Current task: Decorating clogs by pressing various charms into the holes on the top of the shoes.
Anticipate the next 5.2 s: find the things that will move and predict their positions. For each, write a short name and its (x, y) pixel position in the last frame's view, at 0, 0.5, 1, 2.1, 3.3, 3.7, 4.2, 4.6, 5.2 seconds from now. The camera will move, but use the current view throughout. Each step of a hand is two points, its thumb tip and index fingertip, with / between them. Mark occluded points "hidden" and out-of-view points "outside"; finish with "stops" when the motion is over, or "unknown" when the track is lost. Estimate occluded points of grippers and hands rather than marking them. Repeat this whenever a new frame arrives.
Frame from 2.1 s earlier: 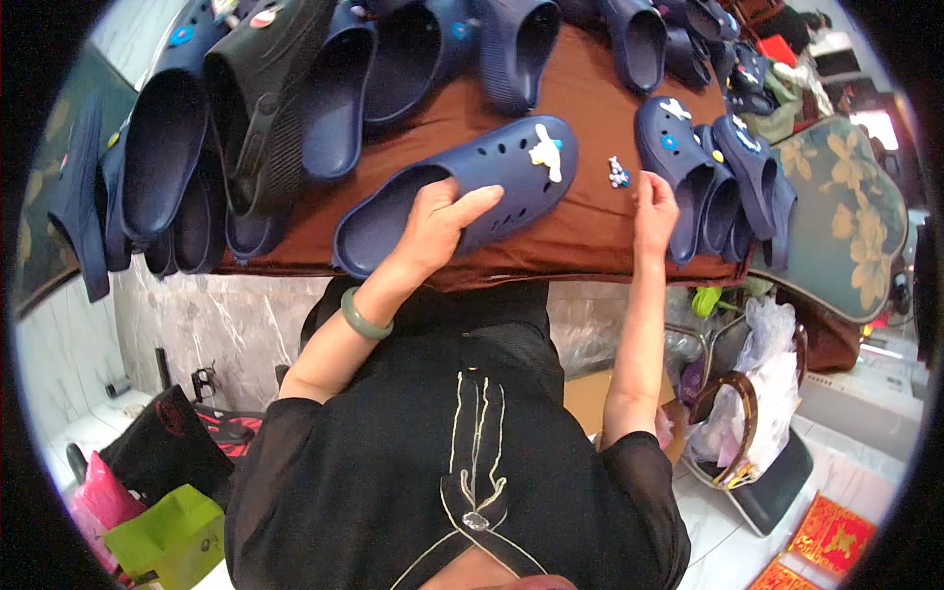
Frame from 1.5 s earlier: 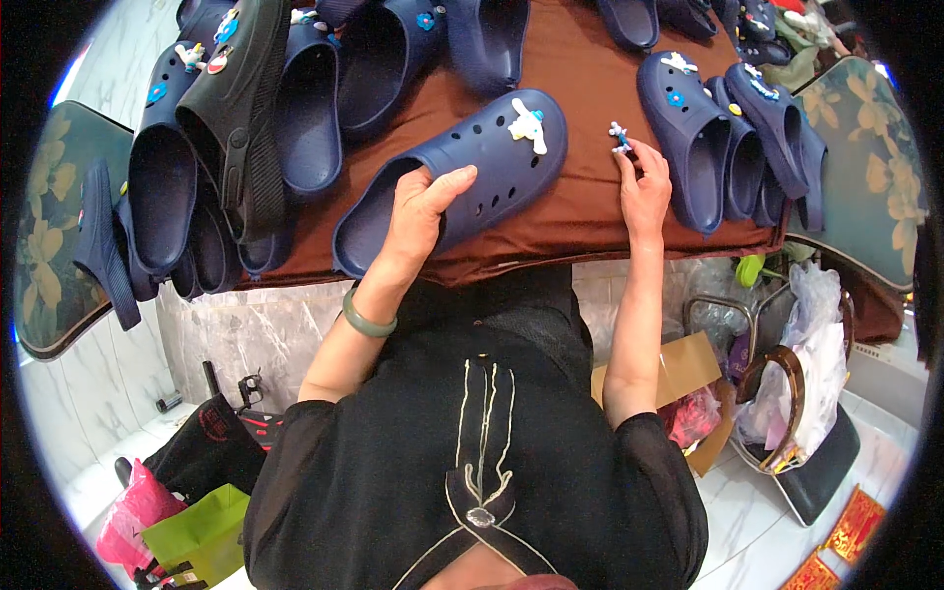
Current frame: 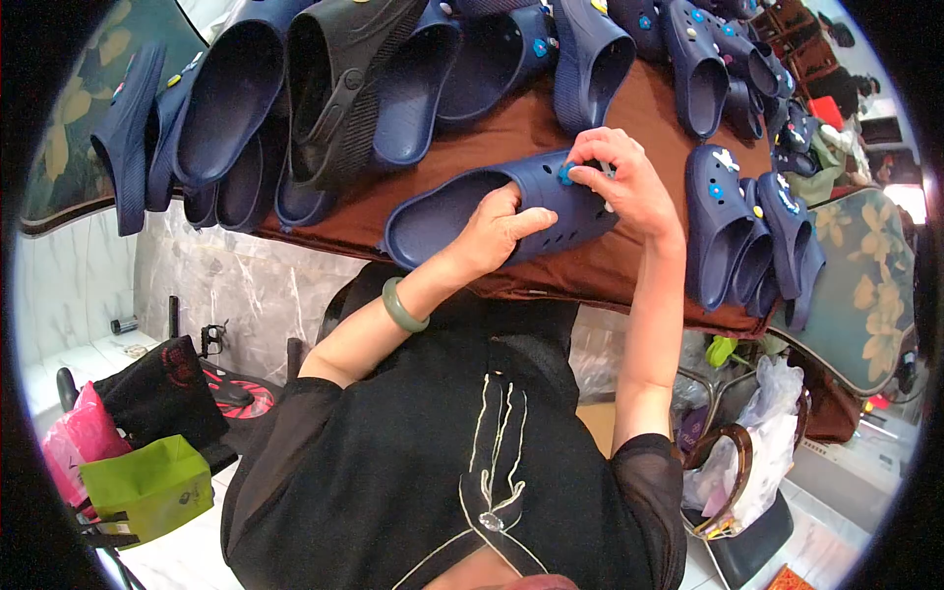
blue flower charm: (565, 174) (565, 182) (566, 165) (563, 163) (567, 174) (562, 184) (557, 167) (552, 158) (534, 166)
left hand: (552, 213)/(560, 183) (548, 226)/(557, 201) (551, 209)/(559, 190) (553, 199)/(564, 179) (558, 224)/(570, 190) (557, 231)/(568, 190) (552, 198)/(569, 186) (548, 229)/(551, 206) (541, 228)/(538, 215)
right hand: (574, 171)/(577, 160) (569, 178)/(562, 155) (588, 177)/(576, 166) (581, 175)/(572, 161) (574, 184)/(558, 150) (567, 197)/(552, 155) (574, 163)/(579, 138) (683, 221)/(679, 219) (637, 223)/(642, 214)

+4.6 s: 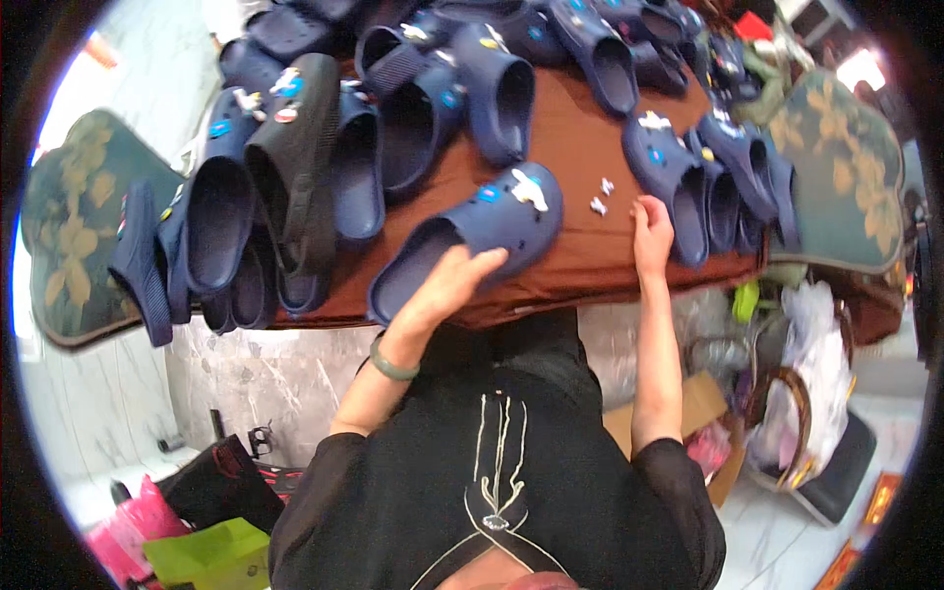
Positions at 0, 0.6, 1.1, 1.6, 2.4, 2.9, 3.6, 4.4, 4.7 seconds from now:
blue flower charm: (490, 193) (476, 206) (474, 207) (473, 208) (465, 210) (466, 208) (482, 200) stops
small white bunny charm: (597, 206) (593, 213) (514, 248) (507, 250) (517, 253) (518, 255) (512, 248) stops
small white figure charm: (606, 186) (606, 186) (606, 186) (606, 186) (602, 191) (553, 244) (500, 257) (488, 266) (486, 256)
left hand: (505, 254)/(506, 234) (496, 255)/(497, 246) (473, 247)/(498, 257) (479, 246)/(496, 288) (466, 246)/(479, 257) (463, 246)/(474, 259) (476, 236)/(472, 273) stops
right hand: (639, 201)/(636, 202) (595, 221)/(597, 211) (524, 263)/(526, 246) (518, 278)/(523, 249) (600, 194)/(609, 184) (555, 250)/(559, 239) (502, 270)/(506, 255) (497, 290)/(495, 268) (487, 289)/(489, 262)

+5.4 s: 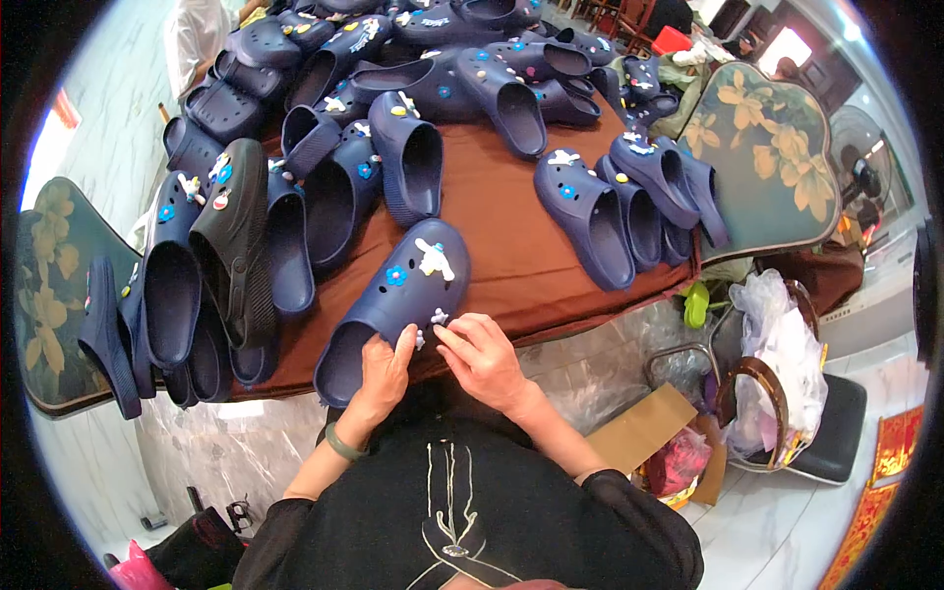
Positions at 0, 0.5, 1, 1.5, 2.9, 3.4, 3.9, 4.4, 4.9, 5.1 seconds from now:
navy blue clog: (392, 310) (533, 260) (633, 192) (618, 178) (606, 179) stops
blue flower charm: (395, 274) (499, 230) (603, 138) (567, 129) hidden hidden hidden hidden hidden hidden
small white bunny charm: (438, 316) (572, 248) hidden hidden hidden hidden hidden hidden hidden hidden
small white figure charm: (419, 339) (565, 287) hidden hidden hidden hidden hidden hidden hidden hidden
black clog: (233, 243) (233, 243) (233, 243) (233, 243) (236, 246) (393, 331) (394, 331) (392, 329) (400, 328) (390, 314)
white and blue character charm: (220, 164) (220, 164) (220, 164) (220, 164) (207, 164) (433, 277) (439, 278) (438, 274) (492, 221) (494, 241)
blue flower charm: (224, 174) (224, 174) (224, 174) (224, 174) (214, 179) (440, 306) (444, 304) (443, 301) (447, 303) (428, 279)
red and white round charm: (220, 202) (220, 202) (220, 202) (220, 202) (214, 212) (430, 341) (435, 337) (435, 330) (441, 334) (431, 310)
pink and white charm: hidden hidden hidden hidden hidden (381, 307) (392, 302) (391, 298) (396, 300) (379, 288)
left hand: (410, 328)/(413, 319) (538, 293)/(548, 286) (485, 356)/(496, 353) (443, 346)/(456, 345) (208, 227)/(230, 215) (424, 356)/(425, 313) (431, 349)/(433, 309) (430, 346)/(430, 305) (436, 350)/(437, 328) (430, 327)/(428, 305)
right hand: (444, 351)/(442, 329) (536, 336)/(573, 301) (669, 193)/(663, 190) (664, 207)/(659, 207) (559, 346)/(554, 340) (517, 302)/(513, 294) (460, 295)/(435, 262) (439, 274)/(436, 265) (495, 224)/(493, 219) (497, 241)/(492, 228)

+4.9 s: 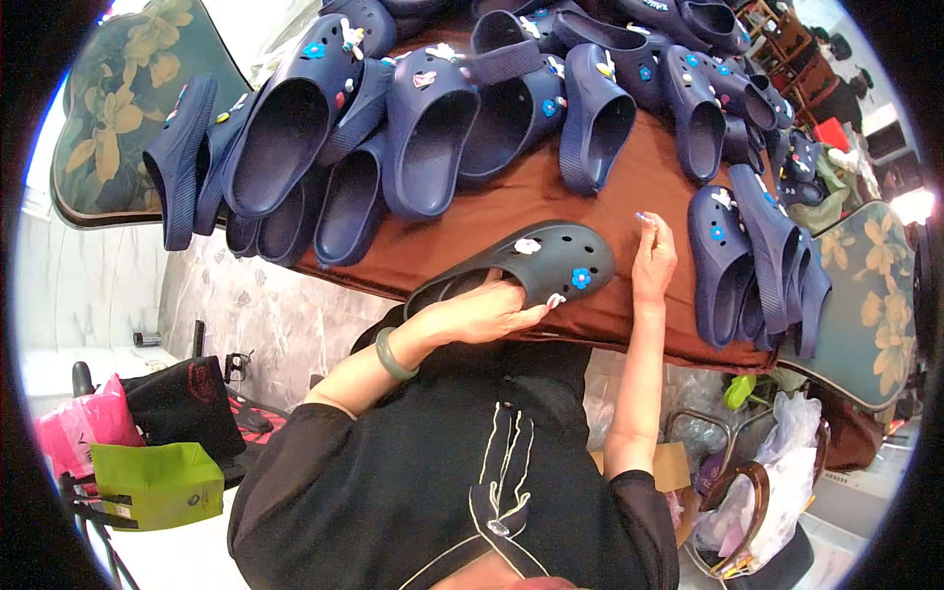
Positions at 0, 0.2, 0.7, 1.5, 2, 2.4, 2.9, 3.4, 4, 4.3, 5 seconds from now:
black clog: (516, 274) (514, 257) (516, 252) (518, 253) (516, 256) (514, 253) (519, 248) (520, 255) (500, 274) (508, 270) (509, 265)
white and blue character charm: (645, 218) (635, 236) (643, 227) stops
blue flower charm: (581, 277) (576, 245) (578, 245) (622, 225) (622, 245) stops
red and white round charm: (555, 301) (557, 274) (556, 275) (557, 272) (555, 277) (557, 262) (622, 220) (618, 235) stops
pink and white charm: (527, 246) (517, 226) (518, 227) (519, 223) (515, 229) (511, 221) (514, 226) (521, 231) (525, 233) (514, 232) (578, 206)
left hand: (545, 315)/(550, 292) (551, 290)/(555, 267) (553, 285)/(557, 270) (544, 293)/(556, 259) (535, 300)/(545, 292) (535, 295)/(542, 284) (535, 293)/(529, 293) (538, 305)/(542, 291) (540, 277)/(552, 262) (537, 284)/(547, 265) (531, 277)/(536, 268)
right hand: (645, 222)/(643, 215) (634, 237)/(636, 222) (571, 265)/(580, 227) (616, 231)/(622, 222) (541, 286)/(546, 245) (555, 255)/(546, 238) (615, 228)/(617, 218) (615, 238)/(623, 229) (536, 255)/(530, 219) (520, 246)/(511, 226) (591, 205)/(576, 203)

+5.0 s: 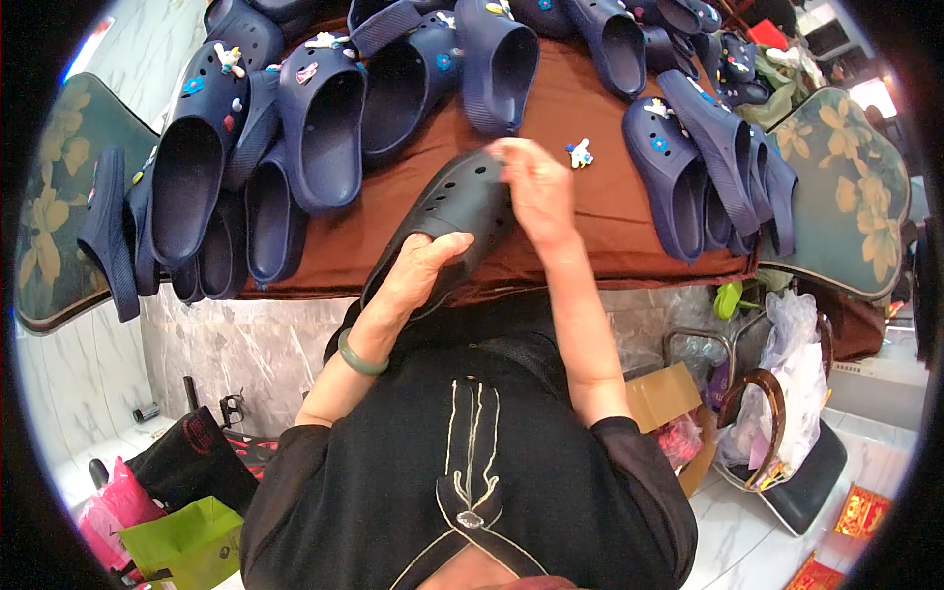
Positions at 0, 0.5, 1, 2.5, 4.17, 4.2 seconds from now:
white and blue character charm: (580, 153) (580, 153) (589, 140) (500, 168) (511, 173) (509, 171)
pink and white charm: (497, 152) hidden hidden hidden (496, 221) (490, 216)
left hand: (465, 239)/(470, 228) (466, 236)/(476, 222) (472, 238)/(482, 221) (476, 230)/(491, 226) (483, 251)/(494, 229) (482, 251)/(492, 229)
right hand: (510, 147)/(495, 150) (587, 156)/(599, 148) (589, 152)/(594, 144) (543, 177)/(519, 163) (499, 223)/(502, 214) (492, 219)/(496, 209)

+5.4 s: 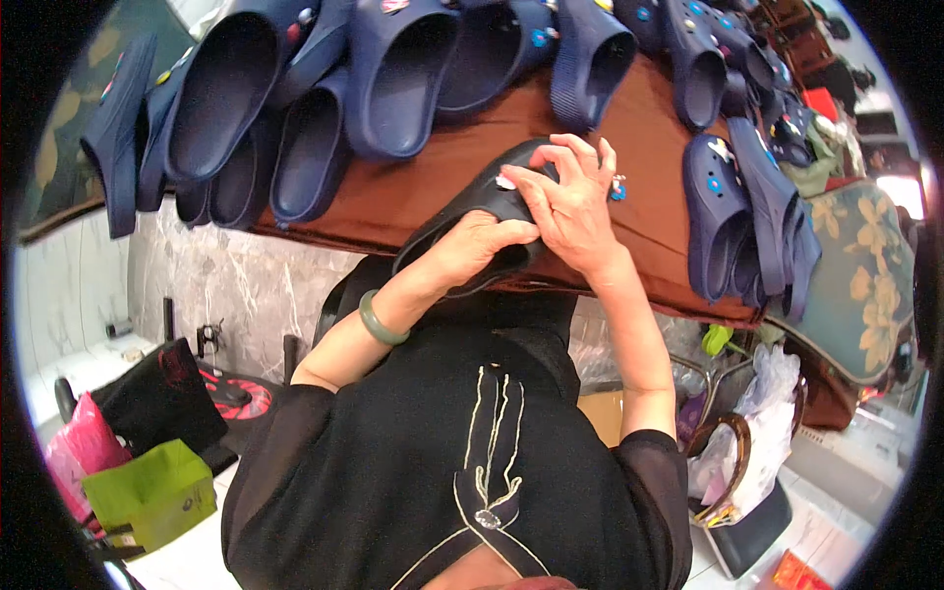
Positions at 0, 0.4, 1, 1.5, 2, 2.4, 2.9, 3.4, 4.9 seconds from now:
black clog: (490, 218) (508, 211) stops
red and white round charm: (618, 181) (611, 179) (585, 236) (581, 207) (577, 202) (578, 202) (577, 192) stops
left hand: (532, 232)/(538, 227) (525, 216)/(533, 216) (524, 213)/(533, 214) (524, 218)/(537, 216) (527, 225)/(536, 212) (530, 229)/(539, 215) (532, 221)/(544, 210) (531, 226)/(543, 214) (539, 237)/(545, 240)
right hand: (529, 187)/(522, 178) (620, 184)/(628, 175) (579, 234)/(584, 228) (577, 207)/(585, 199) (574, 200)/(605, 168) (573, 194)/(604, 159) (570, 193)/(597, 175) (579, 199)/(604, 179) (580, 199)/(600, 153)

